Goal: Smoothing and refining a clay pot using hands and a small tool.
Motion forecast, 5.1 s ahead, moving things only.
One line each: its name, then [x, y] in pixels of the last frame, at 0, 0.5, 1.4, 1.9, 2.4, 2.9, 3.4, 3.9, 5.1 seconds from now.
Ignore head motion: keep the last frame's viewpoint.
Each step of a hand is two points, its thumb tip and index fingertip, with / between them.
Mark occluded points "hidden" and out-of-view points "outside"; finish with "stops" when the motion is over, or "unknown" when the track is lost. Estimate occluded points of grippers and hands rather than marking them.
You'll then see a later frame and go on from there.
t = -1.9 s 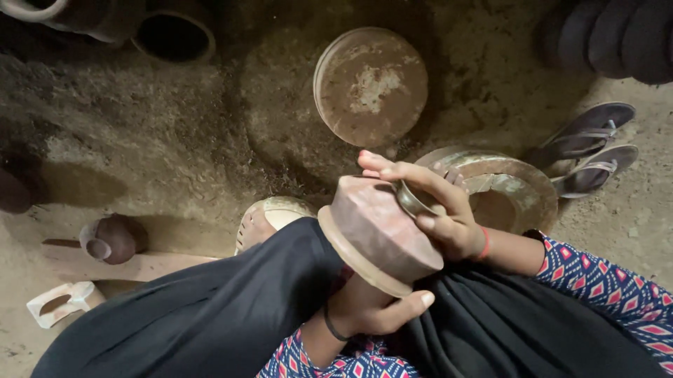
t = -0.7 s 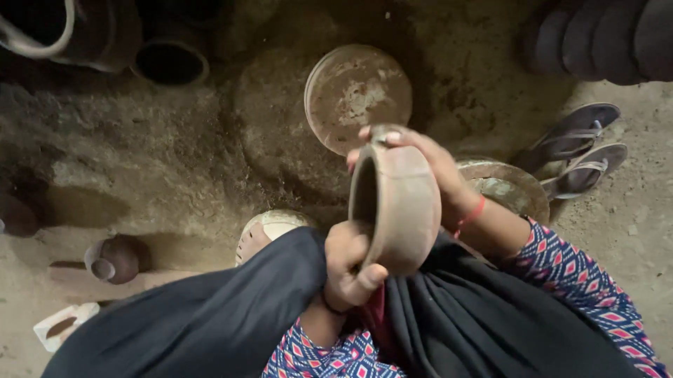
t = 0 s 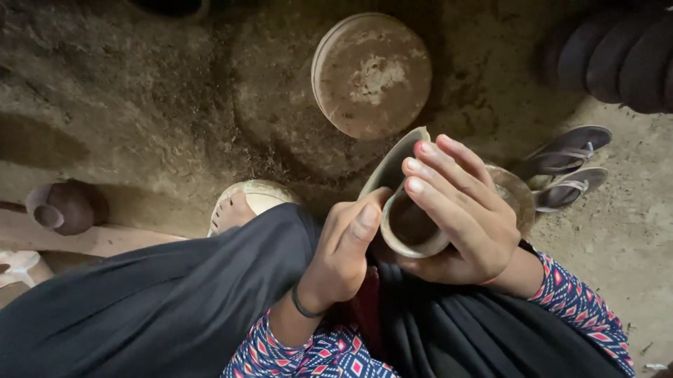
small clay pot: [410, 189] [407, 193] [393, 182] [400, 181] [414, 194] [413, 195] [423, 202] [437, 193] [431, 191]
metal ring scraping tool: [415, 224] [414, 219] [413, 209] [472, 224] [478, 231] [458, 236] [474, 244] [509, 175] [452, 225]
left hand: [370, 212]/[395, 206] [374, 222]/[379, 197] [372, 200]/[387, 205] [362, 197]/[364, 207] [356, 196]/[373, 210] [351, 192]/[391, 183] [363, 210]/[393, 194] [421, 219]/[408, 220] [402, 227]/[389, 243]
right hand: [394, 241]/[416, 177] [384, 234]/[406, 175] [391, 228]/[399, 168] [451, 246]/[465, 173] [456, 254]/[469, 177] [439, 266]/[453, 184] [449, 270]/[469, 191] [495, 204]/[500, 141] [426, 262]/[453, 178]

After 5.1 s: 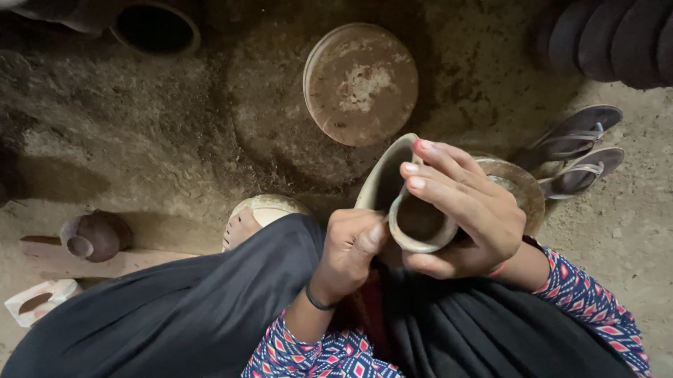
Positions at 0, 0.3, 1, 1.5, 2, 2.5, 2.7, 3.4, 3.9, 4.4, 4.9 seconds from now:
small clay pot: [405, 189] [423, 201] [400, 192] [402, 192] [400, 195] [375, 176] [362, 166] [382, 174] [379, 176] [385, 180] [392, 190]
metal ring scraping tool: [423, 219] [475, 132] [401, 228] [405, 223] [398, 216] [400, 203] [495, 178] [420, 210] [503, 202] [467, 250] [464, 230]
left hand: [382, 227]/[377, 243] [387, 233]/[373, 245] [359, 215]/[387, 204] [364, 213]/[387, 206] [362, 199]/[379, 225] [357, 192]/[363, 212] [324, 184]/[342, 202] [337, 189]/[360, 205] [305, 170]/[342, 150] [323, 178]/[352, 156] [325, 186]/[356, 162]
right hand: [403, 257]/[419, 175] [475, 148]/[465, 105] [383, 245]/[397, 187] [383, 244]/[396, 183] [373, 238]/[384, 178] [391, 222]/[389, 168] [459, 204]/[480, 145] [403, 216]/[410, 164] [486, 232]/[505, 157] [458, 268]/[467, 199] [439, 241]/[471, 183]

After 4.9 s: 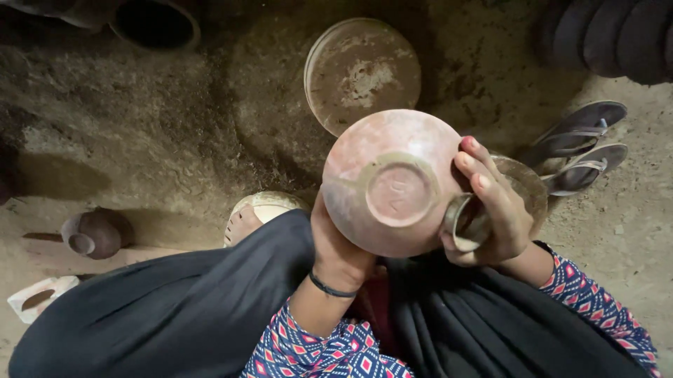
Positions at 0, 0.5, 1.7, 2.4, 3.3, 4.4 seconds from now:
small clay pot: [395, 183] [414, 191] [430, 192] [400, 182] [417, 195] [413, 193]
metal ring scraping tool: [468, 223] [490, 161] [470, 126] [448, 207] [439, 150] [449, 170]
left hand: [327, 179]/[358, 156] [332, 199]/[376, 172] [428, 229]/[436, 214] [360, 227]/[420, 178] [397, 221]/[428, 203] [408, 207]/[432, 193]
right hand: [443, 234]/[475, 174] [491, 187]/[501, 127] [470, 138]/[451, 100] [421, 234]/[434, 166] [432, 170]/[424, 120] [437, 195]/[434, 138]

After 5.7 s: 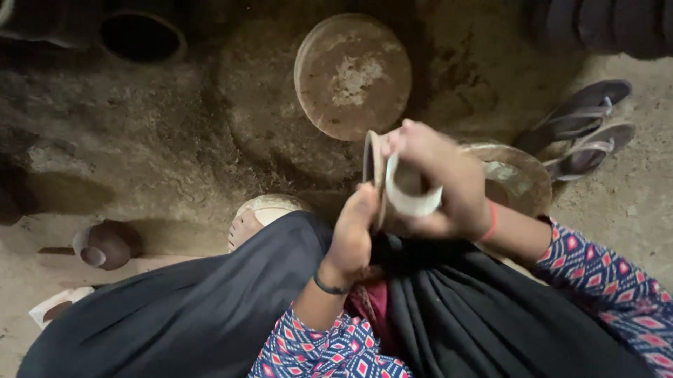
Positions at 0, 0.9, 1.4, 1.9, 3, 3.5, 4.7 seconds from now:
small clay pot: [397, 184] [267, 167] [285, 135] [379, 93] [388, 80] [388, 94] [368, 78]
metal ring scraping tool: [414, 185] [392, 83] [337, 146] [455, 43] [443, 53] hidden [388, 25]
left hand: [378, 197]/[409, 189] [236, 165]/[247, 142] [281, 134]/[281, 123] [407, 120]/[403, 118] [432, 97]/[414, 59] [397, 144]/[397, 135] [342, 77]/[320, 52]
right hand: [397, 207]/[397, 151] [395, 93]/[397, 59] [436, 12]/outside [479, 39]/[450, 31] [457, 51]/[437, 29] [356, 108]/[348, 107] [378, 31]/[377, 5]

